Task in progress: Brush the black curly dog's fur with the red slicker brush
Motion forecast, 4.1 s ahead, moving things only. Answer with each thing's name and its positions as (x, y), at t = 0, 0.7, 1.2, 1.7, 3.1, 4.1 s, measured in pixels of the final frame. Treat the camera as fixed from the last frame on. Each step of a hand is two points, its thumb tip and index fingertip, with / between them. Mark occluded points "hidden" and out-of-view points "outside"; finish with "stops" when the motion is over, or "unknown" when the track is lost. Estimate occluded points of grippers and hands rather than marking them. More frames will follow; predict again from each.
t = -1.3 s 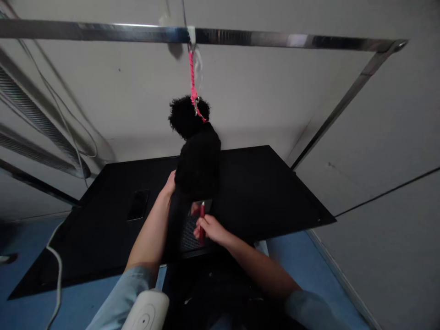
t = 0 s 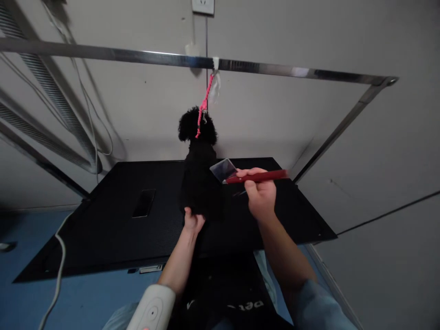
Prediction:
red slicker brush: (241, 177) (222, 208) (241, 205) (254, 200) (246, 187) (217, 208)
black curly dog: (200, 170) (201, 165) (204, 167) (209, 175) (207, 166) (206, 164)
left hand: (187, 207)/(203, 194) (194, 206)/(195, 201) (200, 204)/(198, 201) (210, 221)/(203, 218) (192, 202)/(191, 200) (193, 198)/(192, 198)
right hand: (231, 188)/(228, 184) (234, 192)/(234, 187) (246, 200)/(246, 196) (253, 195)/(252, 192) (240, 192)/(241, 187) (232, 198)/(232, 191)

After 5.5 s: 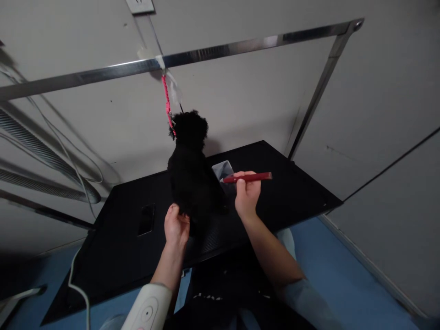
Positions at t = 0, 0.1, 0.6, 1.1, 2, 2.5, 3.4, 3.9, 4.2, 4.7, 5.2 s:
red slicker brush: (236, 178) (205, 204) (238, 184) (217, 192) (231, 176) (205, 195) (206, 197) (231, 175) (237, 177) (215, 204) (238, 195)
black curly dog: (191, 171) (188, 167) (193, 172) (189, 169) (190, 170) (187, 165) (188, 165) (191, 168) (191, 167) (186, 163) (191, 166)
right hand: (227, 185)/(228, 180) (222, 190)/(222, 185) (231, 189)/(232, 185) (227, 187)/(229, 182) (227, 181)/(230, 175) (214, 184)/(215, 178) (217, 183)/(219, 176) (227, 178)/(230, 173) (232, 181)/(235, 177) (229, 193)/(231, 190) (236, 194)/(239, 192)

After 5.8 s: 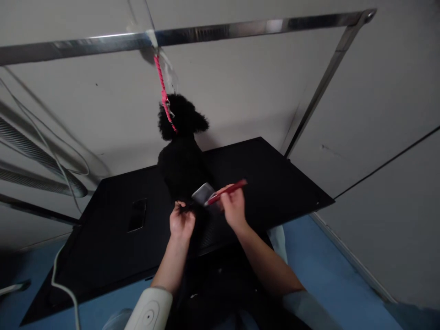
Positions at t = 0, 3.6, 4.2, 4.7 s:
red slicker brush: (216, 195) hidden (196, 152) (197, 125)
black curly dog: (184, 159) (196, 155) (193, 151) (193, 158)
left hand: (178, 200)/(178, 202) (187, 168)/(182, 162) (201, 184)/(188, 171) (199, 189)/(199, 178)

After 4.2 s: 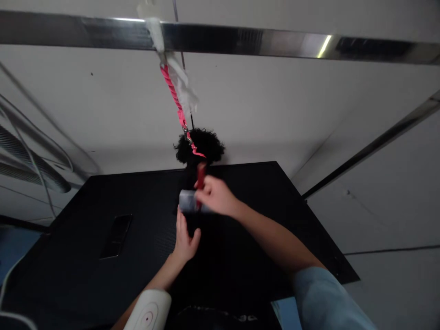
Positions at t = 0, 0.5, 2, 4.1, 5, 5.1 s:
red slicker brush: (199, 193) (208, 157) (199, 220) (242, 257) (229, 280) (229, 281)
black curly dog: (196, 182) (194, 190) (193, 185) (197, 190) (197, 199) (199, 198)
left hand: (197, 227)/(184, 213) (193, 237)/(195, 226) (171, 209)/(184, 210) (202, 227)/(208, 231) (209, 230)/(218, 238) (207, 229)/(218, 236)
right hand: (202, 182)/(202, 178) (200, 171)/(201, 170) (201, 217)/(208, 218) (239, 269)/(241, 256) (220, 299)/(221, 287) (221, 299)/(221, 286)

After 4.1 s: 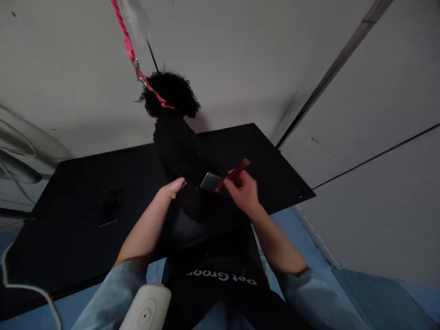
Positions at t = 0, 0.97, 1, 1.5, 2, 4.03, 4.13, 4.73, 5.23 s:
red slicker brush: (223, 181) (213, 194) (214, 194) (195, 222) (212, 208) (247, 193) (225, 204) (266, 189) (229, 187)
black curly dog: (179, 145) (179, 146) (180, 145) (180, 153) (181, 150) (184, 156) (184, 156) (186, 155) (182, 154)
left hand: (190, 177)/(195, 180) (195, 173)/(204, 178) (193, 172)/(204, 178) (185, 180)/(201, 183) (201, 195)/(204, 195) (183, 197)/(188, 187) unknown
right hand: (221, 188)/(223, 181) (208, 206)/(208, 201) (209, 205)/(208, 199) (203, 224)/(205, 220) (214, 220)/(214, 215) (239, 198)/(245, 190) (236, 200)/(239, 194) (262, 189)/(264, 188) (247, 186)/(250, 182)

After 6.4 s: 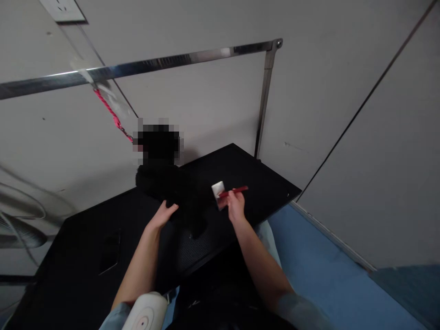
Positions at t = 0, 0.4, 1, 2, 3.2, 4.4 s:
red slicker brush: (226, 193) (225, 195) (207, 197) (221, 213) (180, 200) (177, 199)
black curly dog: (169, 185) (168, 185) (164, 183) (162, 177) (154, 173) (155, 170)
left hand: (178, 203)/(177, 196) (176, 203)/(175, 198) (175, 203)/(173, 202) (189, 203)/(195, 200) (152, 192)/(155, 191) (137, 200)/(134, 200)
right hand: (229, 190)/(232, 190) (225, 191)/(229, 190) (220, 194)/(223, 192) (226, 209)/(230, 206) (195, 189)/(200, 185) (191, 187)/(194, 182)

